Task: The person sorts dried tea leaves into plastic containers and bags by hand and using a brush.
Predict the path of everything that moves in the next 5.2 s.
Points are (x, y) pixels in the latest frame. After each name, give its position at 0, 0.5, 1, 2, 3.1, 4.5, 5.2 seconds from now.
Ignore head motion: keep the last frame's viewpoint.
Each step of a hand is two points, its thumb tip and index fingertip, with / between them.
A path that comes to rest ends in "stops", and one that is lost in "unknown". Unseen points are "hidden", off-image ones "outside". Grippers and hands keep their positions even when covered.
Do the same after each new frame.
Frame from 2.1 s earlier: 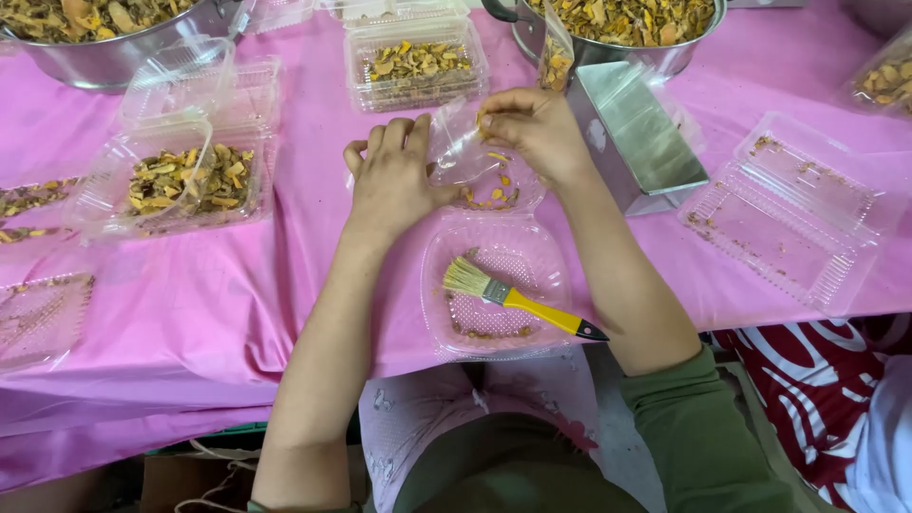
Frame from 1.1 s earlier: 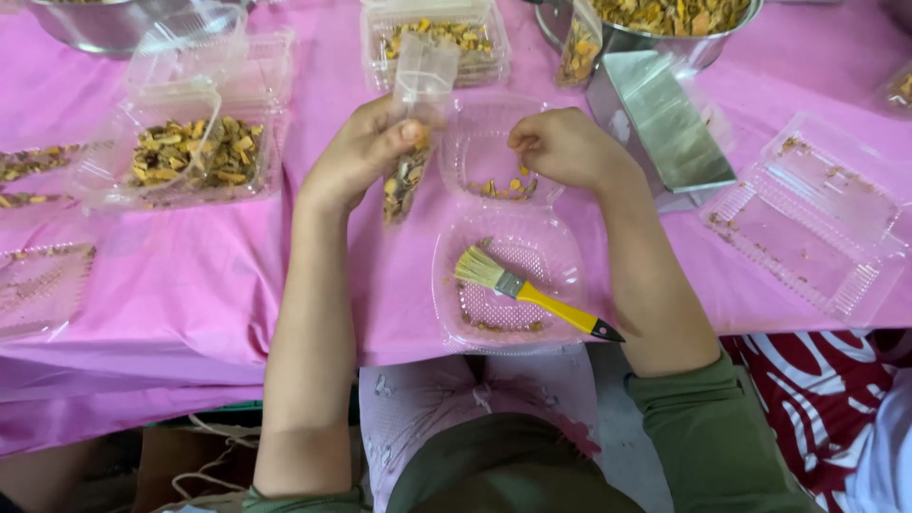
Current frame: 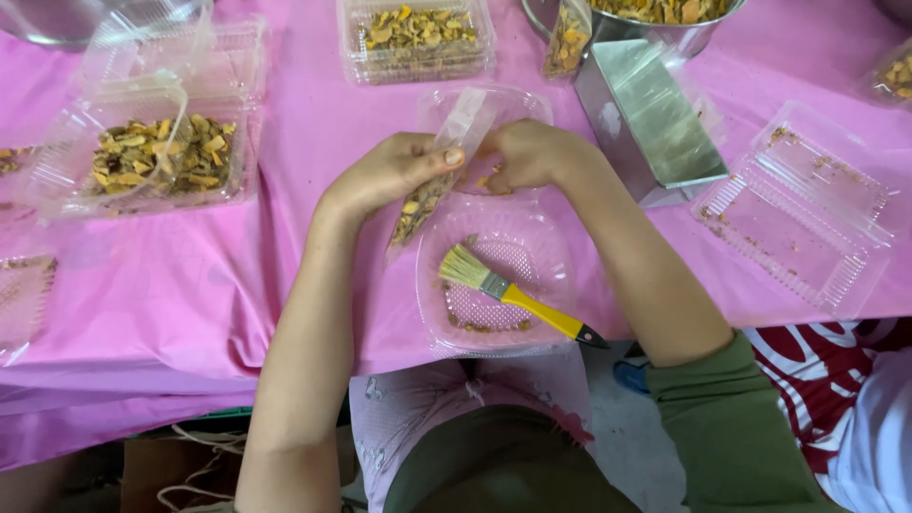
small clear zip bag of dried leaves: (435, 174) (432, 177) (425, 175) (431, 173) (440, 164) (456, 124) (436, 164)
left hand: (460, 159)/(454, 175) (461, 151)/(452, 182) (443, 156)/(444, 172) (471, 174)/(471, 161) (477, 175)/(453, 160) (484, 167)/(433, 88) (465, 160)/(456, 145)
right hand: (490, 193)/(476, 167) (504, 200)/(489, 183) (504, 166)/(494, 164) (499, 163)/(490, 157) (493, 176)/(493, 173) (483, 65)/(476, 41) (499, 189)/(502, 180)

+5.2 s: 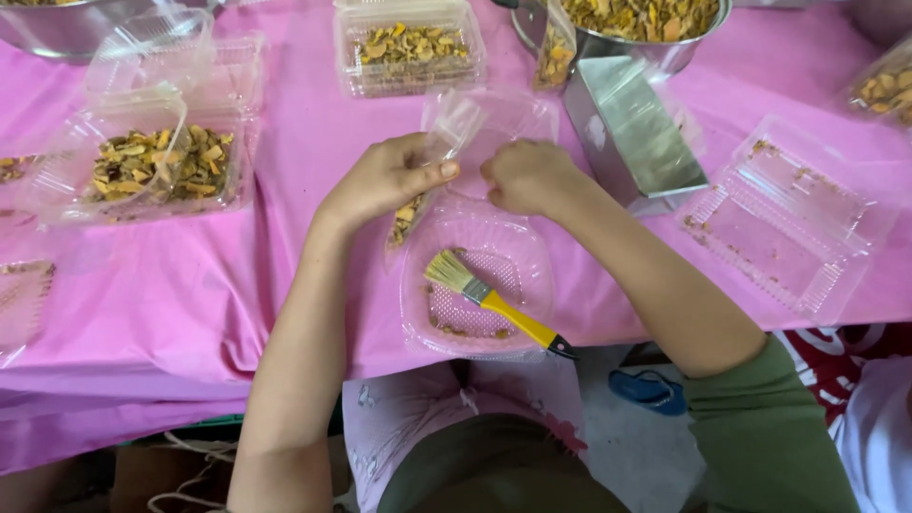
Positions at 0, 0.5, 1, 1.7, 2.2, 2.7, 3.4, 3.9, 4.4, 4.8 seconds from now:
small clear zip bag of dried leaves: (430, 171) (434, 175) (450, 151) (434, 172) (431, 153) (417, 126) (416, 189) (419, 152) (460, 162) (504, 167)
left hand: (458, 167)/(450, 152) (466, 175)/(452, 165) (473, 189)/(433, 128) (462, 175)/(447, 175) (452, 156)/(447, 149) (453, 147)/(422, 82) (419, 122)/(422, 113) (397, 84)/(389, 104) (534, 43)/(501, 51) (578, 36)/(521, 53)
right hand: (493, 195)/(496, 187) (497, 208)/(499, 199) (511, 115)/(505, 120) (547, 144)/(561, 129) (560, 131)/(553, 121) (493, 112)/(486, 82) (446, 134)/(454, 128) (457, 113)/(477, 118) (553, 77)/(621, 87) (570, 81)/(570, 75)

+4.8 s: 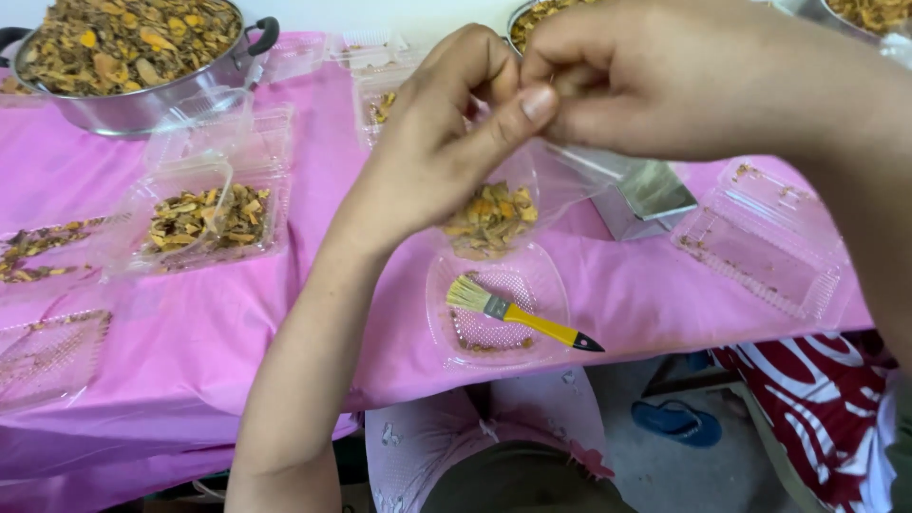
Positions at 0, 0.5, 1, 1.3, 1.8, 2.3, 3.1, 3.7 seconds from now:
small clear zip bag of dried leaves: (499, 192) (530, 118) (545, 81) (539, 91) stops
rounded clear clamshell container: (496, 268) (496, 268) (496, 268) (496, 268) (496, 268) (496, 268) (472, 235) (466, 203)
left hand: (544, 95)/(505, 108) (434, 199)/(412, 159) (399, 198)/(386, 164) (395, 201)/(380, 186) (397, 199)/(379, 187) (385, 186)/(376, 163) (426, 217)/(420, 238) (417, 179)/(424, 192)

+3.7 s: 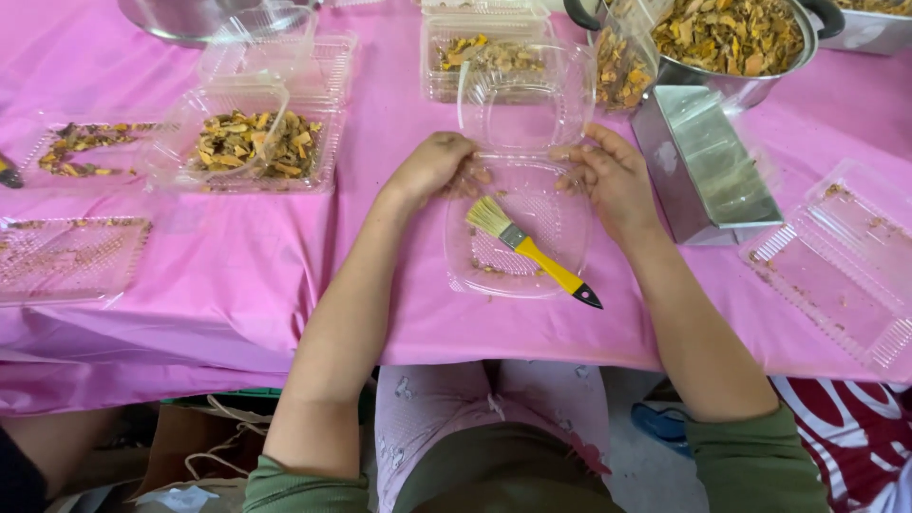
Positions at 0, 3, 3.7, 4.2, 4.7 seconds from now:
rounded clear clamshell container: (522, 174) outside outside outside outside
yellow-handled paintbrush: (532, 249) (532, 249) (532, 249) (495, 135) (493, 215)
left hand: (476, 140)/(480, 155) outside outside outside outside
right hand: (581, 148)/(577, 126) (711, 360)/(697, 346) (622, 36)/outside (517, 185)/(505, 159) (479, 247)/(471, 235)

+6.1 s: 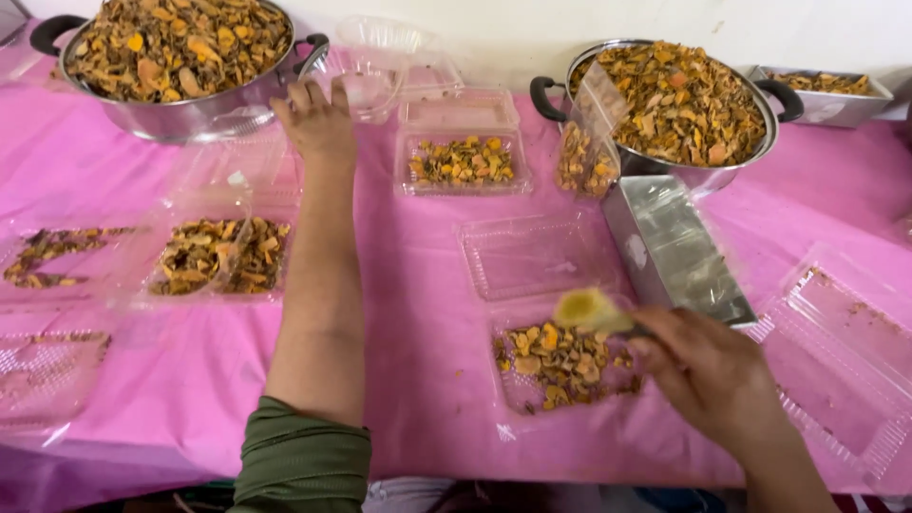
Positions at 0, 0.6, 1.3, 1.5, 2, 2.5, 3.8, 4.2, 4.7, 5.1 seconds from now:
rounded clear clamshell container: (363, 71) (362, 149) stops
yellow-handled paintbrush: (627, 325) (675, 245) (624, 208) (612, 218) (651, 245) (608, 294) (626, 243) (574, 278) (648, 255) (638, 246)
rectangular clear clamshell of dried leaves: (553, 328) (558, 334) (508, 338) (507, 345) stops
bright yellow dried slice: hidden hidden (494, 343) (494, 343) (495, 346) (490, 322) (509, 269) (494, 261) (475, 237) (477, 273)
left hand: (339, 144)/(334, 82) (518, 298)/(501, 261) (460, 313)/(471, 282) (488, 335)/(503, 331) (486, 335)/(494, 338) (486, 326)/(501, 323) (501, 273)/(514, 265) (491, 263)/(503, 260) (475, 244)/(478, 230) (465, 267)/(468, 247)
right hand: (643, 346)/(633, 317) (700, 288)/(683, 265) (608, 223)/(597, 228) (598, 231)/(595, 235) (636, 256)/(621, 271) (577, 329)/(576, 328) (646, 259)/(628, 262) (577, 302)/(575, 308) (642, 263)/(634, 279) (628, 249)/(621, 271)

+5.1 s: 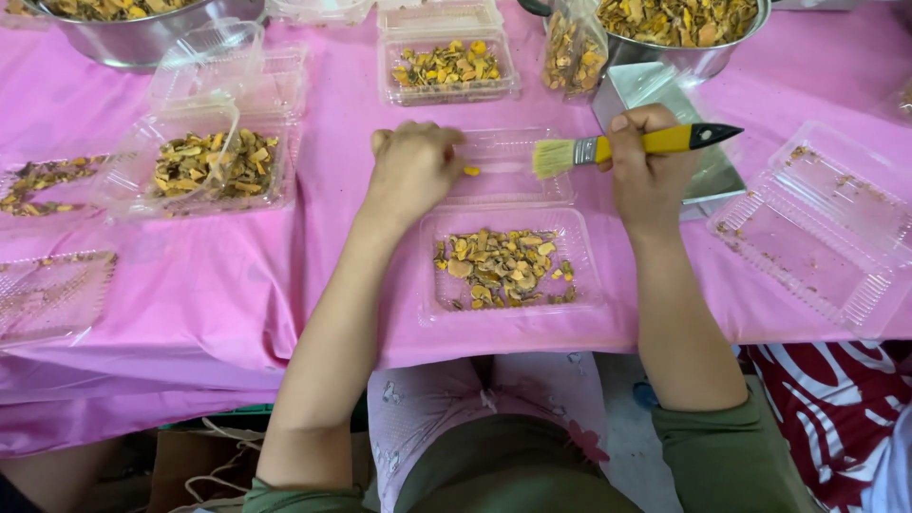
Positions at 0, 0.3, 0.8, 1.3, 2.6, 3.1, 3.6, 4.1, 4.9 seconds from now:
yellow-handled paintbrush: (631, 145) (632, 146) (625, 149) (603, 158) (615, 135) (618, 146) (622, 174) (634, 142) (598, 193)
yellow-brown dried slice: hidden hidden hidden (490, 160) (503, 141) (496, 154) (493, 151) (492, 144) (503, 145)
left hand: (458, 164)/(460, 144) (485, 244)/(471, 251) (488, 238)/(473, 228) (491, 169)/(500, 171) (493, 155)/(506, 132) (499, 156)/(507, 139) (492, 161)/(494, 145) (494, 141)/(497, 139) (500, 145)/(507, 146)
right hand: (618, 114)/(612, 140) (622, 116)/(621, 144) (614, 121)/(609, 145) (587, 142)/(586, 149) (617, 101)/(601, 124) (602, 136)/(597, 136) (605, 155)/(596, 163) (652, 134)/(627, 134) (565, 179)/(573, 183)

